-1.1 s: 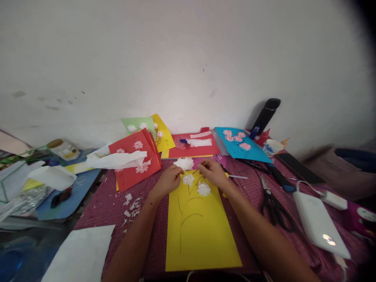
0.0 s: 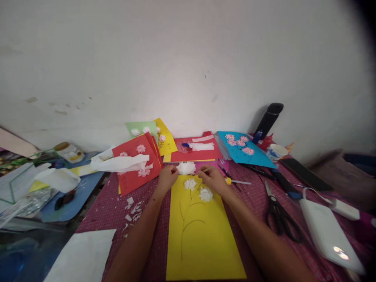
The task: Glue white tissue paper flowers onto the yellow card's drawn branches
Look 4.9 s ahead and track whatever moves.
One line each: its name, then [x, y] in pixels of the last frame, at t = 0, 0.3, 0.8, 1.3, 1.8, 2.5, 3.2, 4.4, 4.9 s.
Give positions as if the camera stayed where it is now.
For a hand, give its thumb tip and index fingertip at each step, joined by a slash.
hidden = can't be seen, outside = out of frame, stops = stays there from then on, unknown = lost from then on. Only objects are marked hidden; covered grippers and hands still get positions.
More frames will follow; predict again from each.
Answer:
thin wooden stick: [203, 174] [202, 173] [200, 172] [202, 170] [199, 170] [193, 177] hidden hidden [207, 170]
small white tissue piece: hidden [183, 168] [187, 167] [189, 169] [192, 180] [189, 184] [188, 184] hidden hidden
left hand: [177, 171]/[178, 173] [176, 170]/[174, 170] [184, 171]/[179, 171] [188, 178]/[187, 170] [190, 182]/[192, 179] [188, 189]/[188, 190] [185, 188]/[187, 188] [188, 192]/[190, 188] [165, 174]/[168, 172]
right hand: [199, 172]/[198, 175] [198, 171]/[197, 173] [196, 173]/[194, 174] [198, 169]/[197, 174] [197, 172]/[198, 175] [190, 184]/[189, 188] [190, 186]/[190, 187] unknown

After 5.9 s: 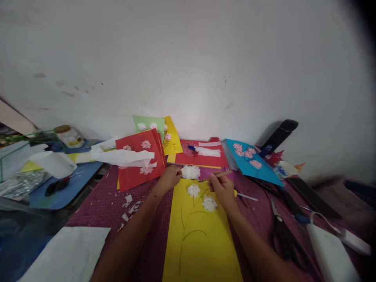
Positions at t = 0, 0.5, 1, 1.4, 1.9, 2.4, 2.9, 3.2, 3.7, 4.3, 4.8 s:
thin wooden stick: [222, 175] [221, 175] [221, 174] [221, 174] [220, 174] [219, 175] [219, 175] [219, 176] [218, 179] [213, 180] [219, 172]
small white tissue piece: hidden hidden hidden hidden hidden hidden hidden hidden [186, 169] [200, 178] [186, 170]
left hand: [179, 175]/[181, 177] [182, 172]/[183, 175] [184, 172]/[183, 174] [185, 172]/[184, 175] [183, 172]/[184, 176] [182, 172]/[183, 176] [183, 173]/[183, 176] [182, 170]/[182, 175] [181, 168]/[179, 168] [201, 183]/[201, 178] [186, 171]/[185, 173]
right hand: [211, 174]/[210, 179] [211, 175]/[210, 178] [211, 174]/[210, 178] [211, 174]/[211, 177] [211, 174]/[210, 177] [211, 174]/[210, 178] [210, 175]/[209, 179] [211, 174]/[209, 179] [214, 173]/[207, 173] [206, 181]/[206, 176] [214, 172]/[209, 178]

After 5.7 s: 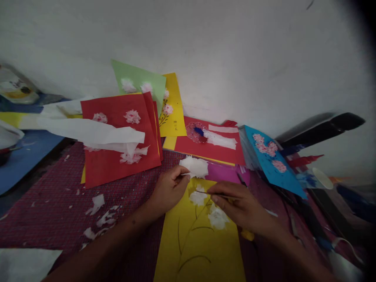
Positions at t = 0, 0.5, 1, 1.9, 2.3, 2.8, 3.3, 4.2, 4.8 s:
thin wooden stick: [217, 195] [224, 184] [215, 183] [212, 172] [202, 166] [199, 169] [197, 172] hidden hidden
small white tissue piece: [186, 174] [192, 177] [192, 180] [192, 182] [194, 181] [191, 182] hidden hidden hidden
left hand: [189, 177]/[191, 177] [191, 177]/[193, 177] [191, 179]/[195, 180] [193, 186]/[194, 189] [191, 186]/[195, 188] [189, 183]/[194, 185] stops
right hand: [214, 197]/[207, 194] [223, 187]/[218, 184] [210, 184]/[204, 180] [206, 172]/[206, 177] [196, 170]/[199, 178] [192, 176]/[193, 182] [191, 181]/[192, 187] [192, 182]/[194, 188] [192, 185]/[192, 189]

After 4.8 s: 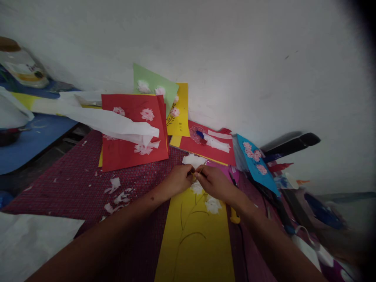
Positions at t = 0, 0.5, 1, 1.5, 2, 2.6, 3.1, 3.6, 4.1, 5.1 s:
thin wooden stick: hidden [221, 181] [231, 238] [229, 239] [228, 238] [228, 238] [238, 223] [226, 189] [221, 186] [216, 188]
left hand: [194, 175]/[194, 177] [191, 175]/[196, 175] [191, 179]/[190, 183] [191, 180]/[192, 182] [190, 179]/[192, 181] [187, 184]/[200, 187] [186, 184]/[200, 188] [188, 184]/[200, 188] stops
right hand: [196, 174]/[196, 179] [218, 178]/[215, 179] [235, 246]/[228, 241] [232, 243]/[226, 238] [231, 242]/[225, 238] [231, 242]/[222, 239] [239, 228]/[231, 222] [219, 183]/[214, 184] [216, 184]/[211, 185] [213, 188]/[209, 188]

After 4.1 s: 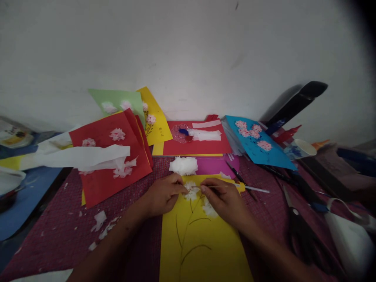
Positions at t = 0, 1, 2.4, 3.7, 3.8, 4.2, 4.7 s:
thin wooden stick: [210, 186] [205, 191] [226, 185] [214, 196] [214, 196] [215, 191] [211, 193]
small white tissue piece: hidden hidden hidden [184, 185] [185, 186] [187, 189] [192, 198]
left hand: [177, 193]/[191, 193] [178, 194]/[193, 191] [172, 169]/[174, 171] [185, 188]/[183, 189] [187, 189]/[184, 190] [188, 198]/[190, 190] [191, 200]/[193, 203]
right hand: [203, 187]/[200, 188] [201, 192]/[198, 193] [220, 186]/[215, 184] [214, 200]/[208, 196] [214, 200]/[207, 197] [215, 193]/[210, 191] [219, 194]/[213, 193]

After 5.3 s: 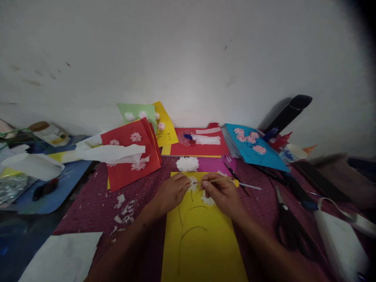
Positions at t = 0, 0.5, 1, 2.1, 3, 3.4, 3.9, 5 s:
thin wooden stick: [206, 181] [190, 175] [184, 161] [191, 160] stops
yellow hot glue gun: [234, 183] [234, 183] [234, 183] [207, 168] [193, 168] [193, 169] [194, 170] [196, 170]
small white tissue piece: [192, 183] [189, 181] [186, 180] stops
left hand: [189, 185]/[193, 187] [187, 182]/[188, 186] [185, 179]/[188, 181] stops
right hand: [205, 183]/[202, 183] [192, 173]/[193, 179] [238, 191]/[236, 192] [210, 180]/[219, 189] [204, 182]/[211, 189] [204, 183]/[212, 190] [204, 183]/[214, 191] [208, 183]/[218, 191]

